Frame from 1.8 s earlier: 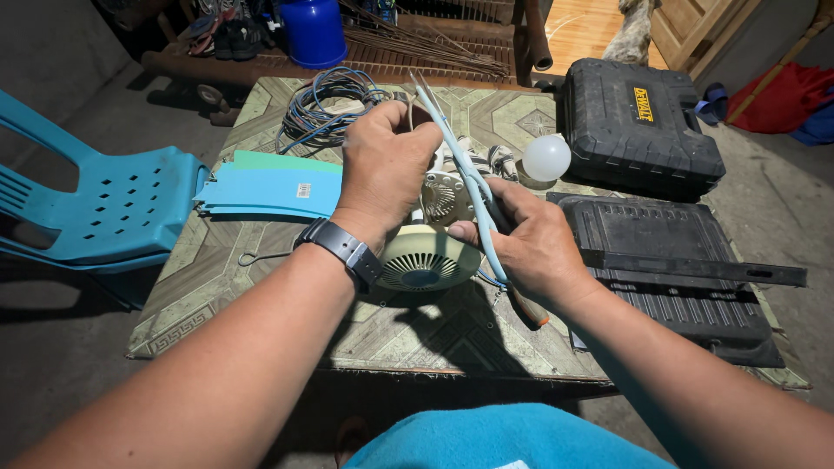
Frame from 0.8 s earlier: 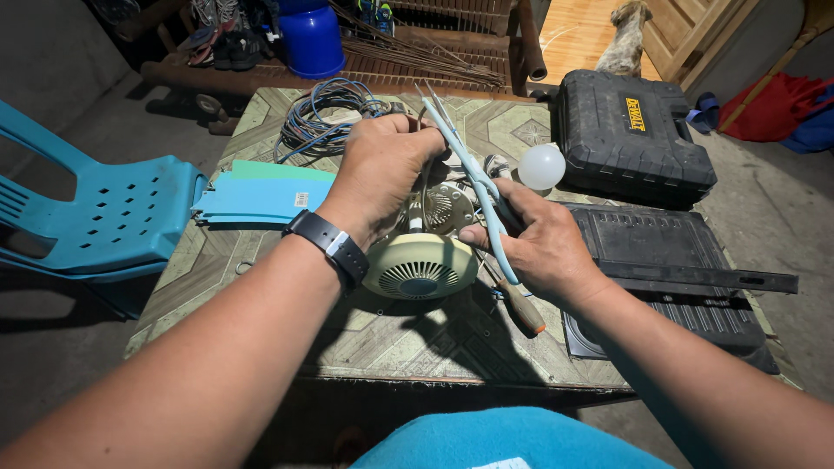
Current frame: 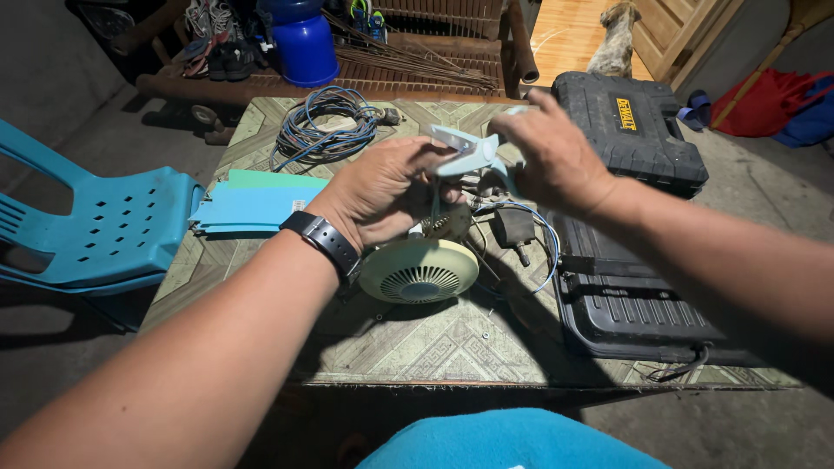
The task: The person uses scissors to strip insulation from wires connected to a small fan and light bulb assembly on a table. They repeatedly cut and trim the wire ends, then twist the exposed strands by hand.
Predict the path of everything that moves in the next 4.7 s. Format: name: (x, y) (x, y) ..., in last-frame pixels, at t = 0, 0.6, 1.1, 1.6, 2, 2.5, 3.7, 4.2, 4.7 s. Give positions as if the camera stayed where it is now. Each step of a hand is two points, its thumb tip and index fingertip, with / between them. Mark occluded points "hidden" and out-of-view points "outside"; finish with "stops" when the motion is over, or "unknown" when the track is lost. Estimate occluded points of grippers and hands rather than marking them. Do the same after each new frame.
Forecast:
light blue scissors: (487, 152) (481, 187) (507, 176) (481, 178) (485, 144) (484, 175) (547, 186) (580, 196) (527, 168)
left hand: (443, 146)/(462, 151) (457, 134)/(447, 143) (462, 160)/(452, 156) (442, 128)/(441, 149) (447, 140)/(456, 145) (447, 143)/(447, 154) (462, 140)/(460, 136) (465, 138)/(463, 129) (453, 147)/(453, 144)
right hand: (503, 159)/(493, 120) (458, 232)/(488, 242) (519, 184)/(528, 242) (473, 236)/(499, 224) (501, 158)/(489, 120) (475, 243)/(500, 218) (555, 229)/(586, 188) (610, 234)/(615, 202) (553, 205)/(528, 216)

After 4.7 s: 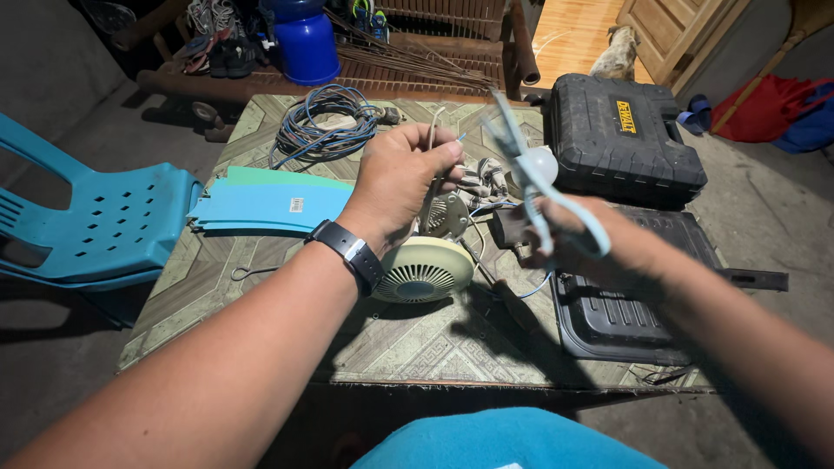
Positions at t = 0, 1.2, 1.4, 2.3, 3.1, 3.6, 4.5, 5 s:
light blue scissors: (528, 169) (505, 83) (494, 107) (501, 86) (523, 73) (521, 73) (535, 73) (532, 72)
left hand: (455, 147)/(455, 144) (466, 173)/(454, 166) (465, 170)/(460, 164) (464, 154)/(451, 162) (464, 177)/(462, 174) (471, 171)/(472, 160) (467, 158)/(466, 147) (466, 152)/(466, 147)
right hand: (553, 206)/(528, 217) (493, 148)/(492, 138) (484, 151)/(478, 152) (471, 147)/(475, 136) (500, 139)/(501, 131) (484, 152)/(504, 116) (490, 147)/(507, 123) (487, 143)/(505, 108)

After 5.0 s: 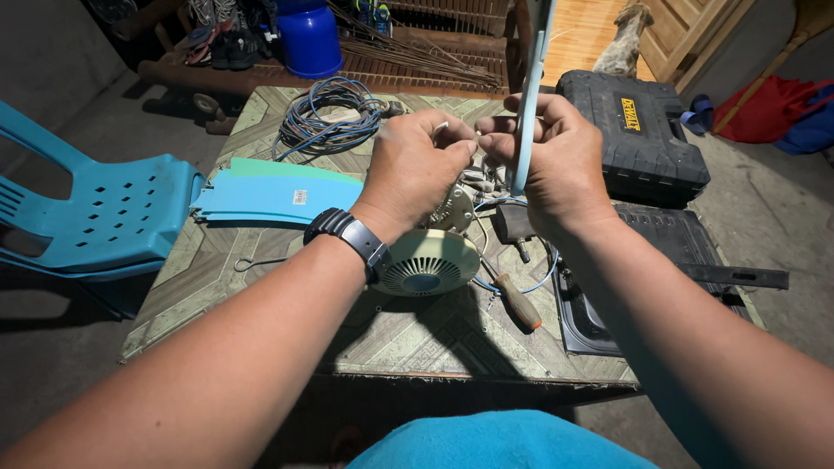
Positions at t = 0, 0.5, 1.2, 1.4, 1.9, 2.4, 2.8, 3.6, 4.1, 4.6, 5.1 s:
light blue scissors: (537, 65) (535, 65) (537, 69) (538, 65) (543, 69) (537, 70) (534, 73) (540, 77) (540, 75) (547, 103) (520, 206)
left hand: (469, 145)/(469, 140) (470, 151)/(471, 143) (471, 144)/(474, 136) (469, 147)/(463, 143) (480, 147)/(476, 146) (472, 137)/(473, 154) (470, 144)/(470, 160) (455, 135)/(467, 143) (479, 177)/(486, 157) (488, 185)/(489, 166) (473, 188)/(481, 172)
right hand: (491, 136)/(510, 101) (486, 136)/(509, 106) (479, 137)/(505, 118) (480, 138)/(504, 117) (495, 149)/(513, 112) (487, 144)/(504, 118) (489, 134)/(497, 131) (498, 148)/(501, 130) (508, 148)/(512, 133) (518, 169)/(521, 167) (509, 285)/(533, 211)

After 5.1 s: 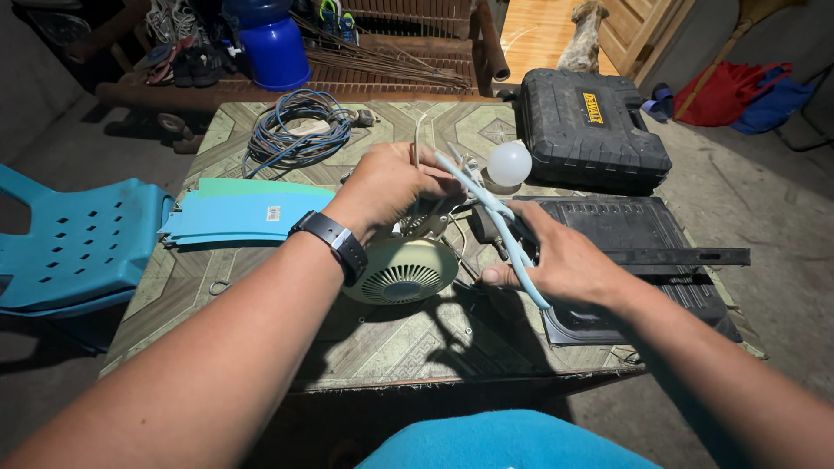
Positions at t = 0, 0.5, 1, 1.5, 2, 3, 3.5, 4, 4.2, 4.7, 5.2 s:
light blue scissors: (490, 205) (493, 206) (520, 201) (562, 201) (508, 111) (505, 99) (470, 210) (467, 195) stops
left hand: (444, 190)/(450, 174) (456, 192)/(463, 183) (454, 180)/(454, 172) (439, 162)/(447, 150) (430, 159)/(436, 152) (431, 156)/(427, 161) (440, 143)/(439, 155) (438, 145)/(448, 149) (437, 146)/(446, 148) (440, 148)/(447, 154) (438, 142)/(437, 153)
right hand: (485, 282)/(504, 208) (497, 267)/(504, 217) (510, 243)/(519, 242) (586, 238)/(587, 202) (489, 171)/(494, 158) (476, 169)/(486, 160) (462, 269)/(465, 243) (444, 250)/(461, 216) (441, 250)/(457, 216) (446, 250)/(458, 217) (442, 244)/(463, 209)

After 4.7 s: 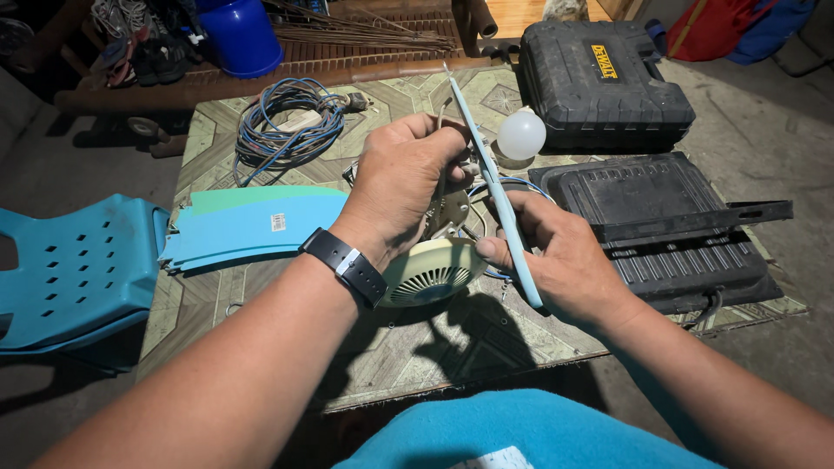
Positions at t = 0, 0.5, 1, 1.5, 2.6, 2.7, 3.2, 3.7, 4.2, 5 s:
light blue scissors: (493, 182) (490, 180) (502, 135) (499, 183) (494, 165) (498, 166) (495, 173) (517, 166) (521, 144) (484, 177)
left hand: (462, 138)/(470, 143) (457, 130)/(457, 142) (472, 135)/(473, 148) (466, 140)/(460, 149) (461, 125)/(463, 130) (472, 133)/(469, 133) (481, 135)/(454, 145) (458, 124)/(459, 125) (450, 109)/(456, 129) (451, 129)/(451, 137)
right hand: (480, 249)/(485, 207) (474, 242)/(488, 198) (497, 151)/(499, 103) (474, 252)/(499, 255) (474, 233)/(493, 184) (477, 239)/(486, 192) (469, 234)/(478, 199) (506, 206)/(521, 202) (507, 204)/(523, 168) (480, 234)/(479, 217)

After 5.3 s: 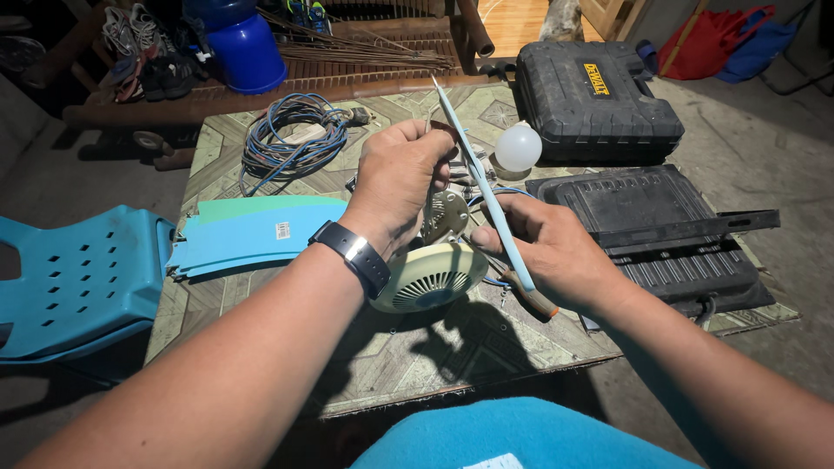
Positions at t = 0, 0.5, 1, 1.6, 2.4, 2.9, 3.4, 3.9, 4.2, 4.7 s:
light blue scissors: (482, 182) (480, 179) (478, 179) (478, 174) (508, 143) (483, 171) (482, 172) (487, 168) (506, 160) (518, 168)
left hand: (451, 140)/(450, 150) (450, 137)/(452, 153) (453, 137)/(451, 153) (450, 131)/(442, 159) (443, 129)/(440, 146) (445, 132)/(442, 146) (446, 136)/(444, 157) (452, 137)/(451, 153) (456, 134)/(448, 145) (467, 133)/(469, 148)
right hand: (475, 237)/(473, 216) (475, 232)/(472, 211) (471, 230)/(471, 216) (466, 232)/(487, 196) (497, 186)/(501, 200) (499, 212)/(499, 235) (493, 226)/(486, 230) (521, 205)/(499, 232) (538, 191)/(499, 214) (534, 200)/(553, 182)

